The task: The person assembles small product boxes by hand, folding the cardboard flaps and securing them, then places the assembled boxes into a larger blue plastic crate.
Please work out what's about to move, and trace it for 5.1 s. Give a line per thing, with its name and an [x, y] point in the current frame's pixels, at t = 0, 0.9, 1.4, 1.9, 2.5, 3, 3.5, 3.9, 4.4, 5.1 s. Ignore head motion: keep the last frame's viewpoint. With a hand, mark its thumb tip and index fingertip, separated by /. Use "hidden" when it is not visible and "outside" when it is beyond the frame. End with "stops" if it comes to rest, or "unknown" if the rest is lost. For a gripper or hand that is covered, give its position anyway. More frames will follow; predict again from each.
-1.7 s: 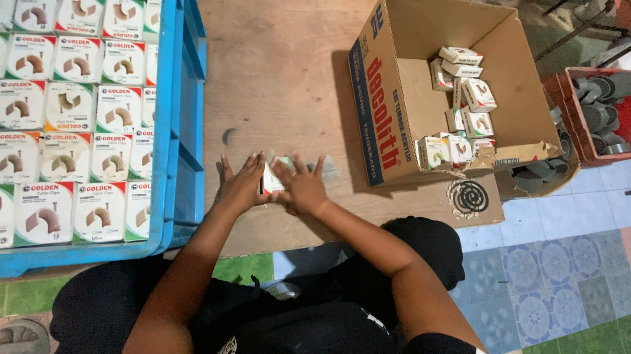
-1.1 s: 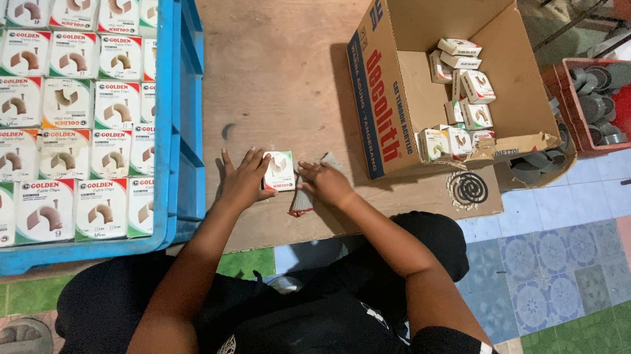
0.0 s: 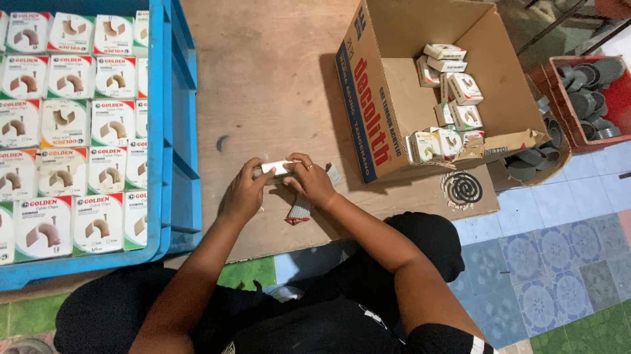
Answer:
grey work glove with red cuff: [307, 196] [307, 196] [302, 187] [300, 188] [303, 176] stops
left hand: [260, 182]/[272, 171] [272, 195]/[271, 185] [274, 195]/[271, 188] [272, 192]/[265, 172] [271, 198]/[264, 158] stops
right hand: [287, 180]/[287, 167] [286, 188]/[289, 176] [305, 167]/[300, 161] [279, 190]/[277, 176] [273, 189]/[272, 164] [272, 199]/[271, 177] [287, 189]/[284, 168] [283, 197]/[281, 176] [269, 205]/[264, 180] [274, 211]/[272, 192]

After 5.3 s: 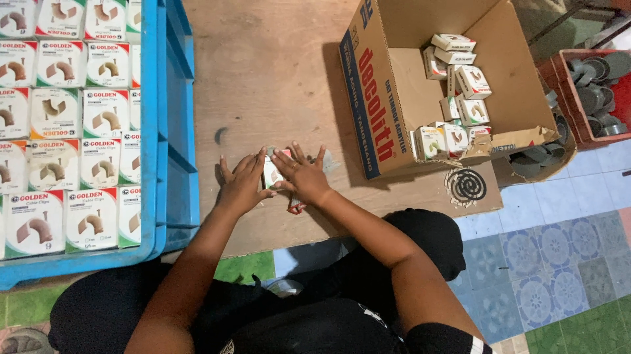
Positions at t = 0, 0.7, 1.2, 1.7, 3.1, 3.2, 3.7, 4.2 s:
left hand: [270, 192]/[262, 148] [272, 193]/[263, 157] [273, 192]/[263, 157] [274, 193]/[263, 157] [270, 193]/[264, 155] [271, 193]/[264, 154] [275, 195]/[268, 160] [269, 200]/[267, 162]
right hand: [274, 186]/[273, 159] [281, 182]/[283, 161] [284, 206]/[284, 183] [285, 192]/[286, 169] [267, 195]/[268, 162] [269, 199]/[271, 168] [290, 199]/[287, 148] [291, 198]/[281, 161]

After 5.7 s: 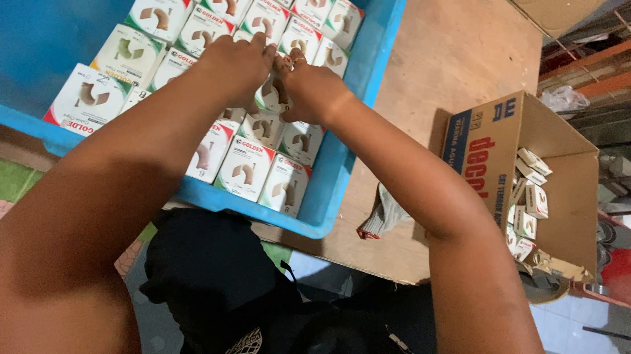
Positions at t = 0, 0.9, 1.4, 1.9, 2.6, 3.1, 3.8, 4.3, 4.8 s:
small white Golden cable clips box: [271, 92] [280, 110] [272, 138] [272, 138] hidden hidden hidden hidden hidden
small white Golden cable clips box: [537, 201] [537, 201] [537, 201] [537, 201] [537, 201] [537, 201] [537, 201] [537, 201] [492, 239]
left hand: [249, 113]/[268, 43] [275, 132]/[272, 96] [312, 149]/[315, 67] [382, 201]/[403, 140] [385, 249]/[385, 211] [392, 244]/[386, 204] [497, 264]/[528, 227] [483, 253]/[495, 220] [461, 240]/[469, 215]
right hand: [291, 117]/[281, 55] [299, 130]/[302, 93] [327, 142]/[324, 81] [389, 201]/[402, 153] [379, 247]/[379, 214] [383, 238]/[383, 206] [497, 262]/[524, 232] [480, 246]/[490, 223] [472, 228]/[471, 216]

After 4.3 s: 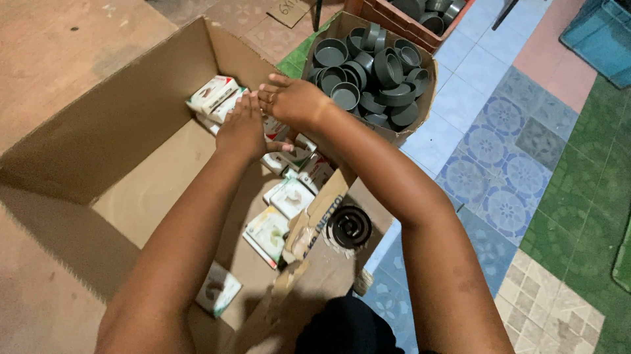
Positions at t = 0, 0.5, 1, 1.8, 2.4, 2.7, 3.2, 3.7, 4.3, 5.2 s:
small white Golden cable clips box: [275, 126] [262, 131] [238, 157] hidden hidden hidden hidden hidden hidden outside
grey work glove with red cuff: [124, 337] [124, 337] [124, 337] [124, 337] [124, 337] [124, 337] [133, 349] [111, 346] outside outside
left hand: [291, 150]/[252, 95] [274, 154]/[247, 115] [261, 173]/[233, 129] [164, 292]/[137, 228] outside/[14, 331] outside/[31, 351] outside outside outside outside
right hand: [291, 133]/[261, 102] [269, 123]/[254, 111] [264, 134]/[246, 124] [189, 283]/[148, 219] [106, 352]/[41, 307] outside/[53, 323] outside/[87, 317] outside outside outside

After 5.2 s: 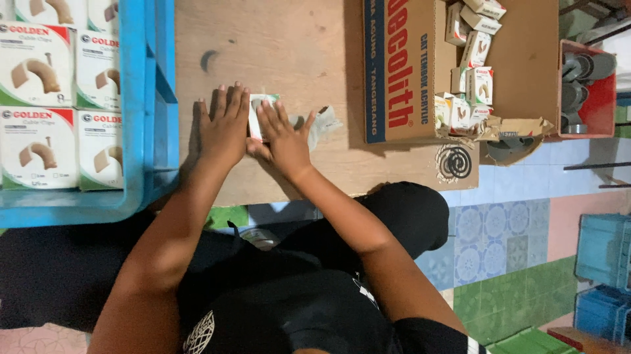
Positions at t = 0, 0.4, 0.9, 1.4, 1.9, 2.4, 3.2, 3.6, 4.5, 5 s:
right hand: [248, 147]/[258, 108] [243, 131]/[251, 98] [249, 138]/[255, 105] [254, 148]/[269, 112] [259, 154]/[269, 119] [267, 171]/[271, 134] [261, 169]/[259, 139] [256, 161]/[259, 131] [258, 162]/[263, 128] [255, 150]/[263, 116]

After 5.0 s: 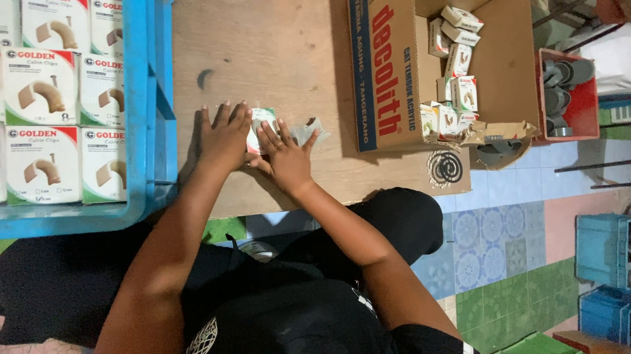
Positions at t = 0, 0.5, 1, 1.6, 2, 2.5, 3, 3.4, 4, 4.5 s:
left hand: [258, 156]/[248, 111] [256, 155]/[249, 112] [255, 155]/[249, 111] [259, 155]/[246, 101] [259, 157]/[241, 99] [257, 155]/[248, 107] stops
right hand: [251, 162]/[258, 130] [256, 165]/[264, 133] [262, 170]/[274, 135] [258, 182]/[265, 147] [252, 177]/[257, 144] [252, 161]/[256, 132] [259, 156]/[267, 127] [256, 167]/[274, 131] [261, 189]/[268, 153] [255, 169]/[262, 137]

